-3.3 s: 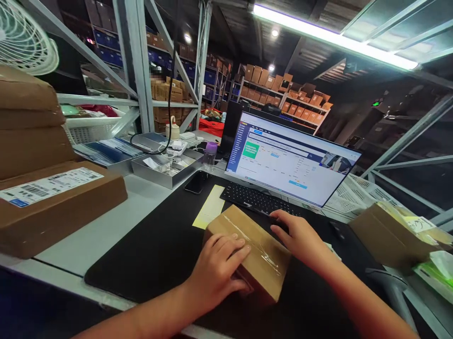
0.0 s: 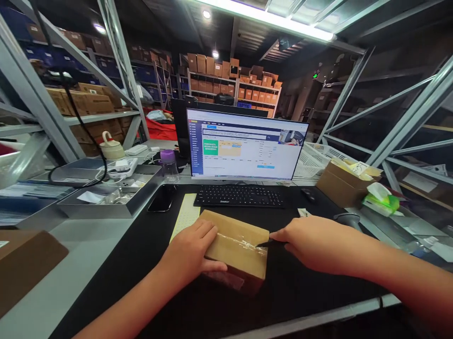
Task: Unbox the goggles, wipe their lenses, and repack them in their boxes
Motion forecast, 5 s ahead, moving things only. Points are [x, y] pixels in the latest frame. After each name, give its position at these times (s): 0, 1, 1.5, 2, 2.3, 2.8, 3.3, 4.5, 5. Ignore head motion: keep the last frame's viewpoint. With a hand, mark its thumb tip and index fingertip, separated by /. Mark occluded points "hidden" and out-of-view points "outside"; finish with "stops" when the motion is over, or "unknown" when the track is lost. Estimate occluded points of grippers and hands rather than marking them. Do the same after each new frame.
small brown cardboard shipping box: [230, 252] [236, 249] [224, 260] [233, 260] [230, 256] [228, 260] [204, 250] [208, 251] [216, 243]
black utility knife: [266, 244] [253, 215] [258, 217] [272, 218] [278, 255] [293, 227] [304, 229] [304, 212] hidden
silver box sleeve with goggles picture: hidden hidden [224, 248] [232, 252] [230, 248] [228, 249] [202, 234] [207, 237] [210, 234]
left hand: [229, 267]/[216, 236] [225, 268]/[215, 243] [197, 287]/[204, 267] [224, 258]/[241, 221] [235, 235]/[241, 220] [235, 223]/[235, 217] [189, 224]/[174, 215] [167, 240]/[157, 212] [167, 245]/[198, 220]
right hand: [292, 248]/[272, 245] [249, 236]/[245, 215] [251, 233]/[249, 213] [274, 223]/[265, 217] [292, 258]/[281, 246] [303, 232]/[294, 223] [307, 238]/[300, 223] [310, 214]/[307, 227] [281, 185]/[280, 185]

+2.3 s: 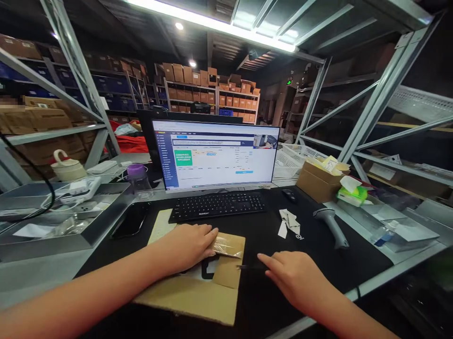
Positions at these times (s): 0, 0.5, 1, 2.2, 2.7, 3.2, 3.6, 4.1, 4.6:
small brown cardboard shipping box: [205, 278] [202, 283] [171, 279] [180, 276] [188, 266] [171, 272] [175, 280] [184, 276] [209, 282]
black utility knife: [255, 267] [270, 234] [279, 235] [282, 215] hidden hidden hidden hidden hidden
silver box sleeve with goggles picture: [205, 268] [200, 270] [174, 256] [181, 259] [184, 256] [176, 253] [183, 267] [188, 263] hidden
left hand: [210, 252]/[217, 235] [208, 240]/[210, 232] [152, 250]/[137, 241] [130, 272]/[115, 241] [128, 278]/[168, 242] [153, 226]/[163, 214] [147, 229]/[161, 215] [147, 226]/[161, 236] [209, 217]/[191, 216]
right hand: [269, 268]/[258, 257] [279, 238]/[271, 229] [282, 244]/[275, 228] [287, 217]/[286, 230] [258, 191]/[257, 190] [191, 269]/[189, 267] [209, 334]/[206, 280] [207, 307]/[205, 242] [224, 284]/[231, 231]

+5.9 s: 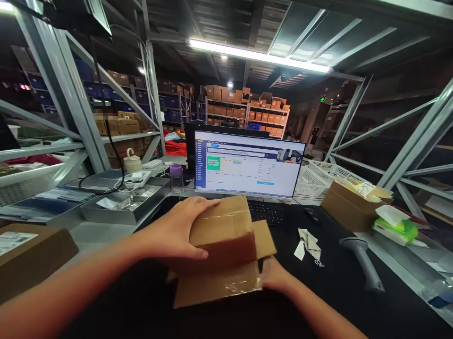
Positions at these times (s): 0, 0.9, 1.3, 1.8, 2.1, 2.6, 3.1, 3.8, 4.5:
small brown cardboard shipping box: [221, 247] [102, 183] [121, 254] [146, 249] [96, 253] [76, 248] stops
silver box sleeve with goggles picture: hidden [210, 252] [204, 254] [206, 256] [202, 255] [217, 237] [238, 248] [218, 251] [217, 252]
left hand: [206, 254]/[219, 201] [59, 185]/[81, 193] [79, 253]/[90, 267] [144, 294]/[108, 285] [108, 283]/outside [119, 301]/[35, 308] [227, 267]/[219, 221] [197, 235]/[199, 237] [197, 236]/[199, 236]
right hand: [242, 291]/[240, 246] [246, 279]/[250, 229] [222, 275]/[212, 235] [220, 274]/[208, 240] [219, 278]/[212, 234] [235, 257]/[239, 211] [266, 263]/[258, 223] [254, 280]/[256, 224] [257, 270]/[255, 228]

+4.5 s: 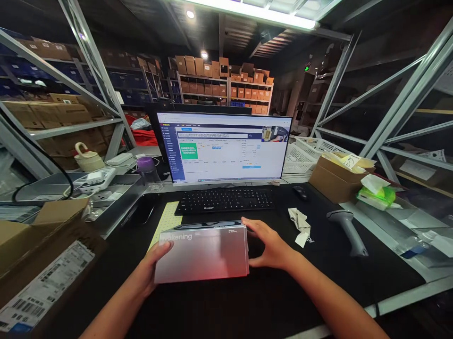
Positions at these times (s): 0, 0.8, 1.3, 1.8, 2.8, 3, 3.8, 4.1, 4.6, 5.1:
silver box sleeve with goggles picture: [202, 252] [197, 236] [186, 240] [142, 235] [116, 256] [118, 249] [110, 256] stops
white inner box tray: hidden [253, 224] [251, 227] [245, 231] [252, 243] [245, 273] [234, 312] [233, 327] [236, 307] [227, 297]
folded paper leaflet: hidden hidden hidden hidden hidden [234, 239] [234, 239] [238, 244] [244, 243] [241, 281]
left hand: [174, 241]/[179, 238] [172, 259]/[172, 224] [153, 267]/[160, 225] [113, 259]/[93, 215] [93, 263]/[85, 222] [117, 252]/[73, 232] outside/[187, 338] outside outside [194, 335]/outside
right hand: [247, 264]/[241, 222] [264, 226]/[264, 214] [269, 228]/[268, 215] [273, 228]/[262, 217] [268, 254]/[277, 212] [274, 301]/[273, 308] [284, 282]/[275, 268] [251, 266]/[235, 223] [257, 253]/[248, 221] [270, 276]/[258, 274]

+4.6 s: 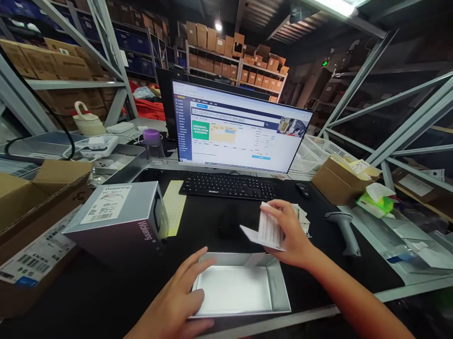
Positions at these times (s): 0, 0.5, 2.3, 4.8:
white inner box tray: [239, 285] [233, 275] [229, 268] hidden
folded paper leaflet: [266, 229] [286, 266] [261, 237] [218, 270]
left hand: [204, 312]/[191, 318] [201, 305]/[200, 325] outside/[235, 283] unknown
right hand: [266, 240]/[262, 208] [287, 263]/[275, 260] [273, 234]/[270, 227] [245, 271]/[241, 276]

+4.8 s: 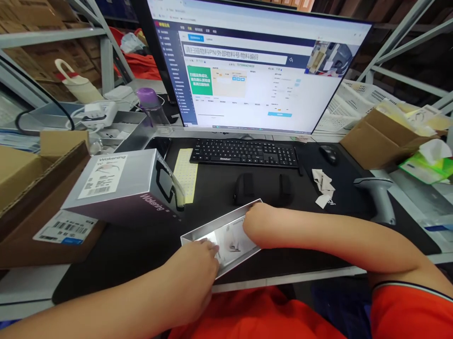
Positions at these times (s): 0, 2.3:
black goggles case: [263, 189] [307, 173]
right hand: [261, 237]/[258, 242] [312, 186]/[307, 161]

